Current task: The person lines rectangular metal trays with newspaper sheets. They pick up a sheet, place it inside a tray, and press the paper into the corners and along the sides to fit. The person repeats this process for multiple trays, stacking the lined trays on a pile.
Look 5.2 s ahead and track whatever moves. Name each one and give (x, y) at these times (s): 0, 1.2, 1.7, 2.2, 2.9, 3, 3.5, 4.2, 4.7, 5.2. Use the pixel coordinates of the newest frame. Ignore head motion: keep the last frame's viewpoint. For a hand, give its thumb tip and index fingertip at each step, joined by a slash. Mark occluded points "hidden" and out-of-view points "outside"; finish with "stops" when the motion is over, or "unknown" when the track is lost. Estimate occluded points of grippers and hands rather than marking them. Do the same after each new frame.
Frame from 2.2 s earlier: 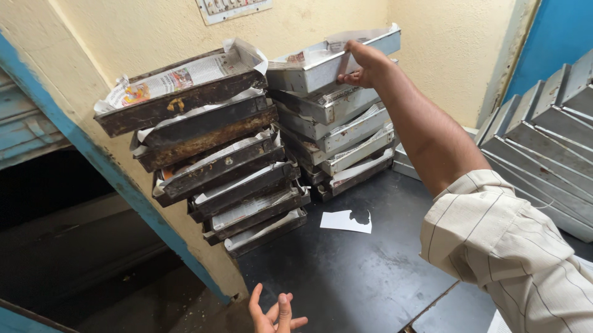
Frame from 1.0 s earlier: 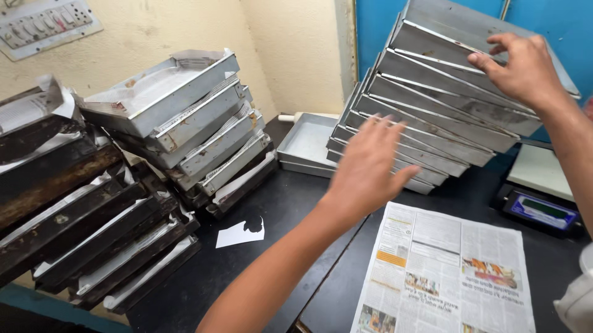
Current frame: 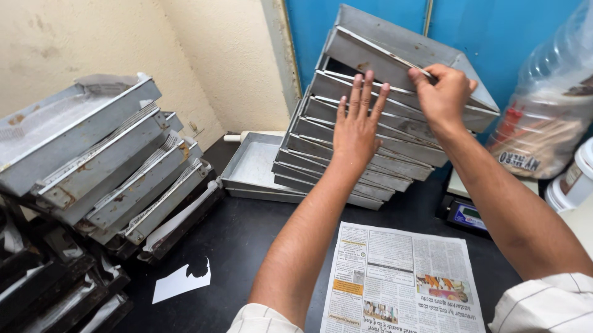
stained silver metal tray: (408, 68) hidden hidden (318, 312) outside outside outside outside outside outside
printed newspaper sheet: (403, 287) (403, 287) (403, 287) (403, 287) (403, 287) (403, 287) outside outside outside outside
left hand: (382, 145)/(388, 82) (368, 108)/(404, 71) (366, 112)/(384, 68) (219, 241)/(250, 241) outside outside outside outside outside outside

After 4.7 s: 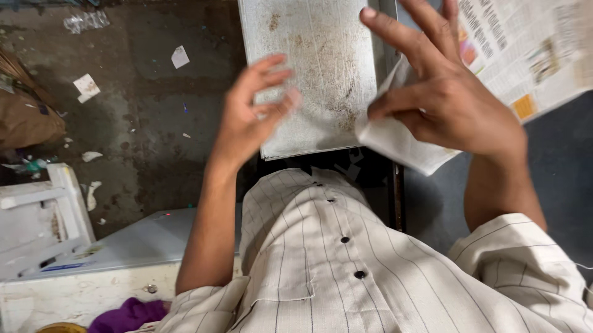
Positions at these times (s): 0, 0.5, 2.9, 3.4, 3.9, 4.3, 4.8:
stained silver metal tray: (313, 65) (313, 65) (313, 65) (336, 72) (336, 87) (333, 85) (329, 86)
printed newspaper sheet: (496, 74) (410, 101) hidden (373, 86) (335, 112) (328, 105) (334, 102)
left hand: (296, 103)/(281, 61) (259, 65)/(289, 66) (374, 67)/(360, 43) (282, 51)/(258, 15) (269, 43)/(246, 12) (255, 40)/(241, 22) (254, 43)/(248, 29)
right hand: (378, 118)/(370, 115) (321, 192)/(313, 202) unknown

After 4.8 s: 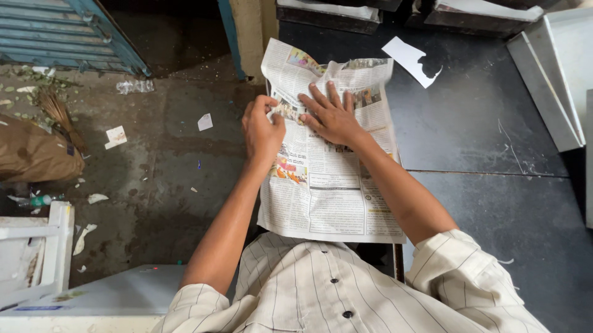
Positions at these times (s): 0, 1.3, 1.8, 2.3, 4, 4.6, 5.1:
stained silver metal tray: (329, 148) (344, 137) stops
printed newspaper sheet: (329, 148) (326, 145) (332, 149) (336, 152) (342, 151) (347, 148) (342, 150)
left hand: (277, 111)/(273, 102) (309, 115)/(297, 87) (310, 122)/(295, 92) (329, 111)/(307, 90) (324, 91)/(308, 86) (345, 129)/(314, 89) (342, 146)/(316, 87)
right hand: (302, 120)/(301, 97) (374, 71)/(381, 72) (326, 120)/(329, 97) (335, 99)/(342, 78) (366, 148)/(361, 146) (403, 177)/(417, 154) (332, 133)/(328, 110)

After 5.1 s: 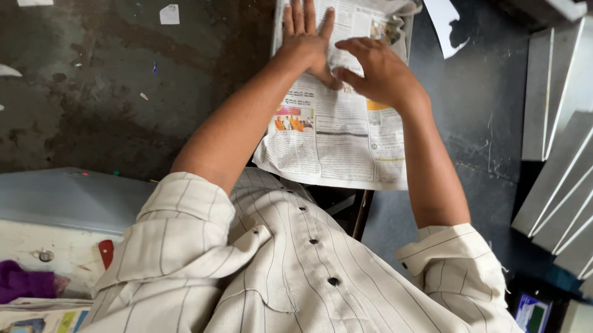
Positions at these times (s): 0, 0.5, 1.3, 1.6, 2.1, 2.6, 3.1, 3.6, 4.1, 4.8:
printed newspaper sheet: (338, 97) (339, 91) (339, 89) (345, 88) (362, 89) (358, 87) (362, 87) (350, 87) (344, 96) (342, 98)
left hand: (338, 92)/(329, 7) (335, 88)/(329, 1) (337, 92)/(332, 5) (339, 94)/(334, 9) (347, 94)/(346, 8) (352, 94)/(348, 10) (354, 96)/(352, 10) (354, 97)/(353, 8) (331, 36)/outside (320, 40)/(300, 12)
right hand: (338, 72)/(342, 41) (362, 142)/(359, 124) (308, 121)/(305, 111) (296, 159)/(301, 152) (302, 124)/(296, 111) (349, 133)/(359, 159) (368, 126)/(380, 134) (367, 50)/(408, 16) (358, 58)/(378, 22) (279, 160)/(281, 163)

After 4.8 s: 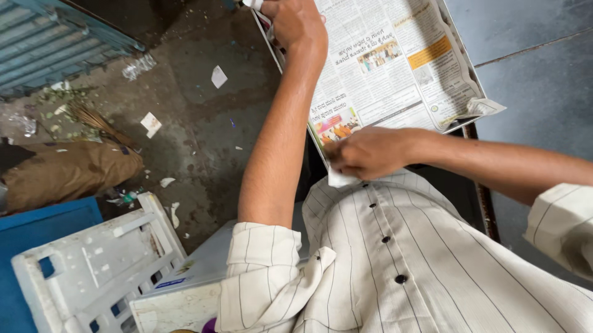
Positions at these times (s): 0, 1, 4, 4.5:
printed newspaper sheet: (371, 63) (359, 62) (390, 46) (402, 39)
left hand: (320, 17)/(287, 10) (314, 14)/outside outside outside
right hand: (337, 167)/(343, 166) (336, 3)/outside (358, 162)/(369, 158) (368, 178)/(361, 156)

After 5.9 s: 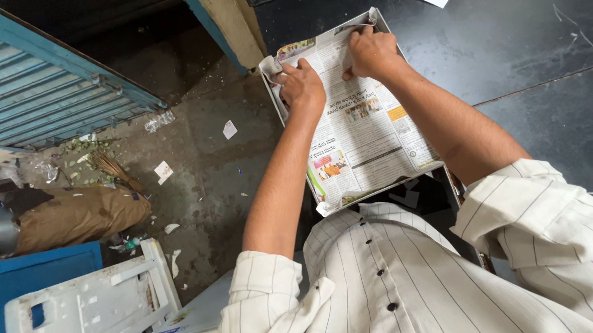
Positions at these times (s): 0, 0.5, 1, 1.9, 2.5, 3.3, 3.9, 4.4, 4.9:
printed newspaper sheet: (352, 115) (350, 114) (347, 119) (352, 105) (361, 102) (351, 100) (353, 104) (352, 102) (355, 94)
left hand: (309, 85)/(296, 64) (304, 85)/(288, 68) (305, 82)/(292, 65) (317, 70)/(295, 61) (318, 72)/(294, 66) (317, 68)/(296, 62) (319, 66)/(296, 60) (317, 66)/(290, 56) (320, 58)/(295, 48)
right hand: (349, 75)/(362, 36) (344, 79)/(363, 33) (342, 107)/(342, 82) (386, 164)/(399, 153) (391, 169)/(400, 142) (345, 75)/(360, 27) (341, 74)/(370, 18) (341, 72)/(367, 18) (346, 60)/(367, 34)

